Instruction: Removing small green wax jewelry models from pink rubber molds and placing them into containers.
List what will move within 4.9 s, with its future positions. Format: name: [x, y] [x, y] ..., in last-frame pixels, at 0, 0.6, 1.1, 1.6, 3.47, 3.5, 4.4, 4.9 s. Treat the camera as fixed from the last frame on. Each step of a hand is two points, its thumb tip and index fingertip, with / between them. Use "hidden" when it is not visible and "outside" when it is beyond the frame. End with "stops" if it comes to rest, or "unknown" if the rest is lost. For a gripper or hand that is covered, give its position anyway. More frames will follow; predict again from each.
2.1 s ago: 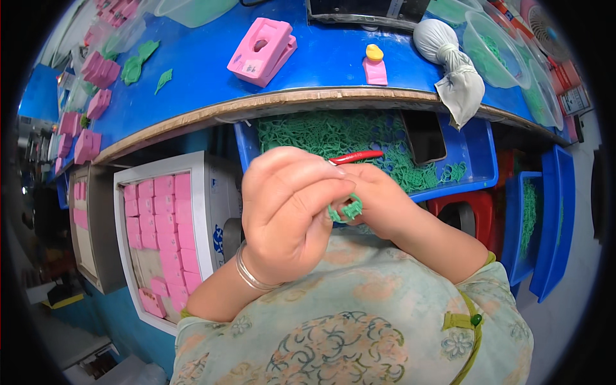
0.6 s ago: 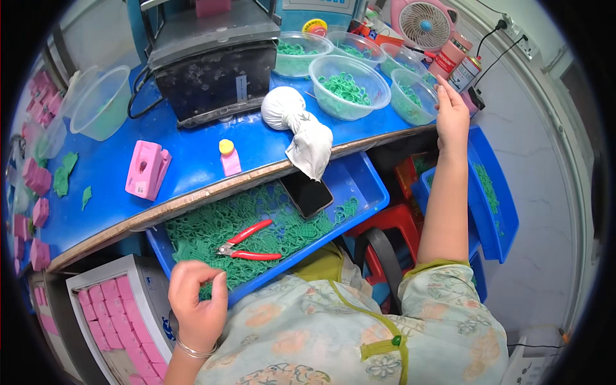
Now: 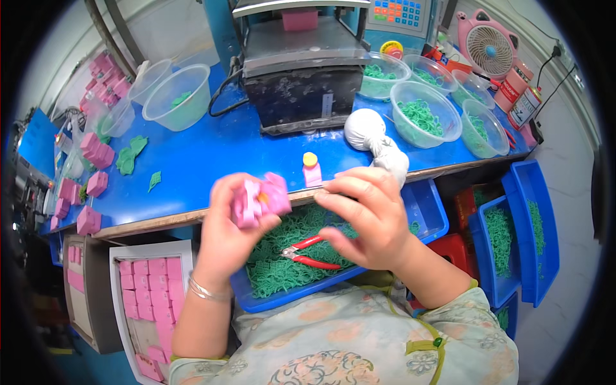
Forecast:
pink rubber mold: [260, 200] [245, 264] [273, 263] [277, 274] [291, 281] [290, 283] [298, 269] [285, 256]
pink mold insert with yellow tip: [311, 169] [311, 169] [293, 180] [277, 259] hidden hidden hidden hidden
left hand: [276, 221]/[249, 180] [211, 224]/[244, 232] [287, 272]/[277, 243] [271, 266]/[266, 234] [293, 263]/[290, 253] [291, 261]/[290, 252] [288, 267]/[285, 239] [293, 271]/[280, 231]
right hand: [325, 235]/[325, 200] [300, 229]/[308, 200] [307, 189]/[311, 178] [309, 271]/[293, 257] [292, 293]/[288, 275] [292, 293]/[291, 275] [304, 257]/[303, 242] [296, 265]/[305, 246]

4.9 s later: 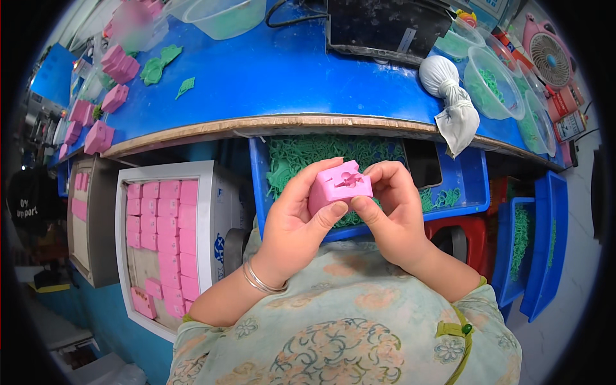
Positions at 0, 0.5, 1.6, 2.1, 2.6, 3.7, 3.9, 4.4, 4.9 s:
pink rubber mold: [340, 189] [339, 204] [250, 92] [353, 74] [349, 138] outside outside outside hidden
clear acrylic plate: hidden hidden outside [342, 169] [338, 155] [419, 38] [415, 2] outside outside
pink rubber mold: hidden hidden outside outside [311, 49] [299, 68] stops
left hand: [346, 208]/[337, 159] [334, 233]/[340, 179] [254, 122]/[238, 61] [360, 119]/[344, 23] [354, 202]/[342, 145] [317, 99]/[297, 47] [318, 98]/[298, 45] [317, 95]/[294, 39] [311, 96]/[286, 43]
right hand: [351, 202]/[363, 183] [356, 228]/[345, 182] [450, 14]/[413, 14] [409, 186]/[360, 146] [367, 230]/[342, 183] [508, 89]/[438, 37] [485, 25]/[434, 2] outside/[419, 10] outside/[415, 16]

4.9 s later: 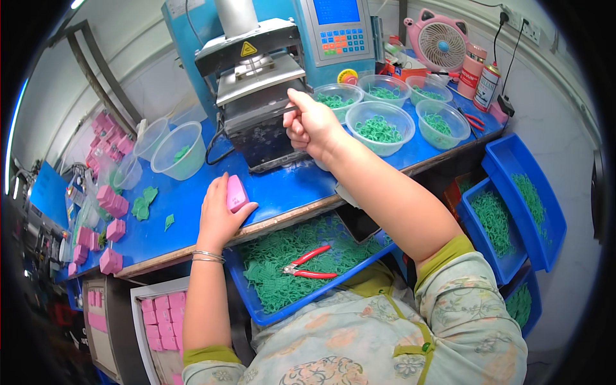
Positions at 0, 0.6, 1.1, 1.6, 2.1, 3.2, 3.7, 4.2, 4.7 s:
pink rubber mold: [236, 193] [222, 211] [150, 346] [168, 353] stops
pink rubber mold: hidden hidden hidden hidden hidden [196, 318] [278, 277] [275, 304] [268, 291]
left hand: [253, 207]/[224, 174] [246, 222]/[200, 188] [169, 345]/[140, 345] [179, 361]/[168, 357] [193, 383]/[185, 382] [188, 319]/[189, 296] [303, 292]/[274, 257] [282, 304]/[269, 288] [250, 282]/[261, 282]
right hand: [291, 89]/[288, 121] [300, 78]/[301, 107] [312, 118]/[301, 140] [319, 115]/[305, 140] [364, 115]/[344, 135] [432, 181]/[407, 197] [267, 275]/[274, 263] [279, 291]/[286, 300] [314, 212]/[307, 239]

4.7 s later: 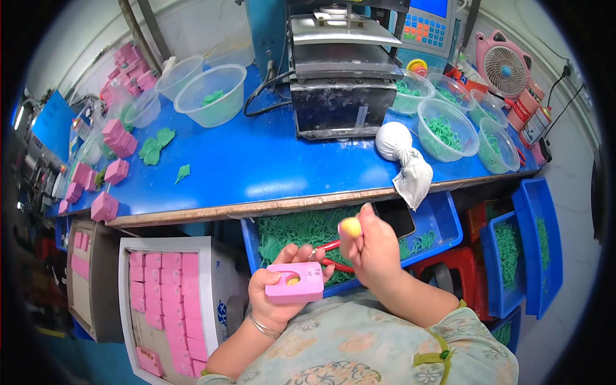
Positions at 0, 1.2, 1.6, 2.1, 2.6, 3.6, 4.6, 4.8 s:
pink rubber mold: [294, 282] [305, 267] [301, 269] [269, 278] [270, 277] [291, 283] [303, 278] [304, 279]
pink mold insert with yellow tip: [350, 229] [350, 180] stops
green wax ring model: hidden hidden [282, 273] [257, 263] [259, 262] [292, 276] [296, 281] [299, 280]
left hand: [275, 268]/[287, 270] [323, 293]/[304, 235] [313, 300]/[293, 247] [206, 256]/[267, 250] [213, 240]/[271, 261] [256, 241]/[294, 255] [268, 253]/[290, 235] [272, 254]/[295, 235]
right hand: [367, 204]/[351, 232] [323, 260]/[308, 230] [336, 252]/[319, 238] [308, 318]/[298, 301] [316, 311]/[302, 285] [317, 258]/[320, 260] [313, 292]/[302, 274] [316, 289]/[308, 277]

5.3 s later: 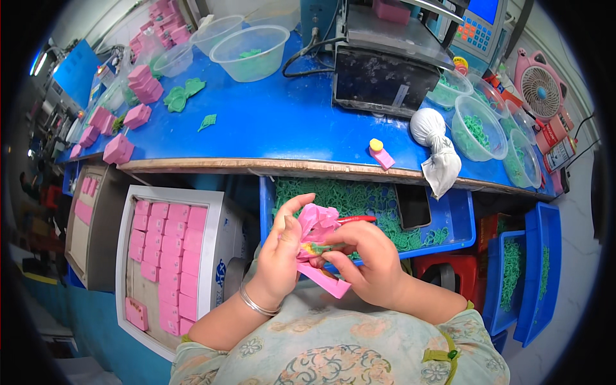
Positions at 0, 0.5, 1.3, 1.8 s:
pink rubber mold: [319, 248] [302, 216] [294, 114] [294, 114]
green wax ring model: [318, 248] [347, 245] [341, 217] [335, 246]
left hand: [287, 211]/[312, 197] [284, 211]/[281, 159] [342, 235]/[343, 220] [329, 246]/[325, 241]
right hand: [331, 253]/[332, 241] [359, 247]/[357, 232] [356, 237]/[354, 190] [338, 232]/[329, 222]

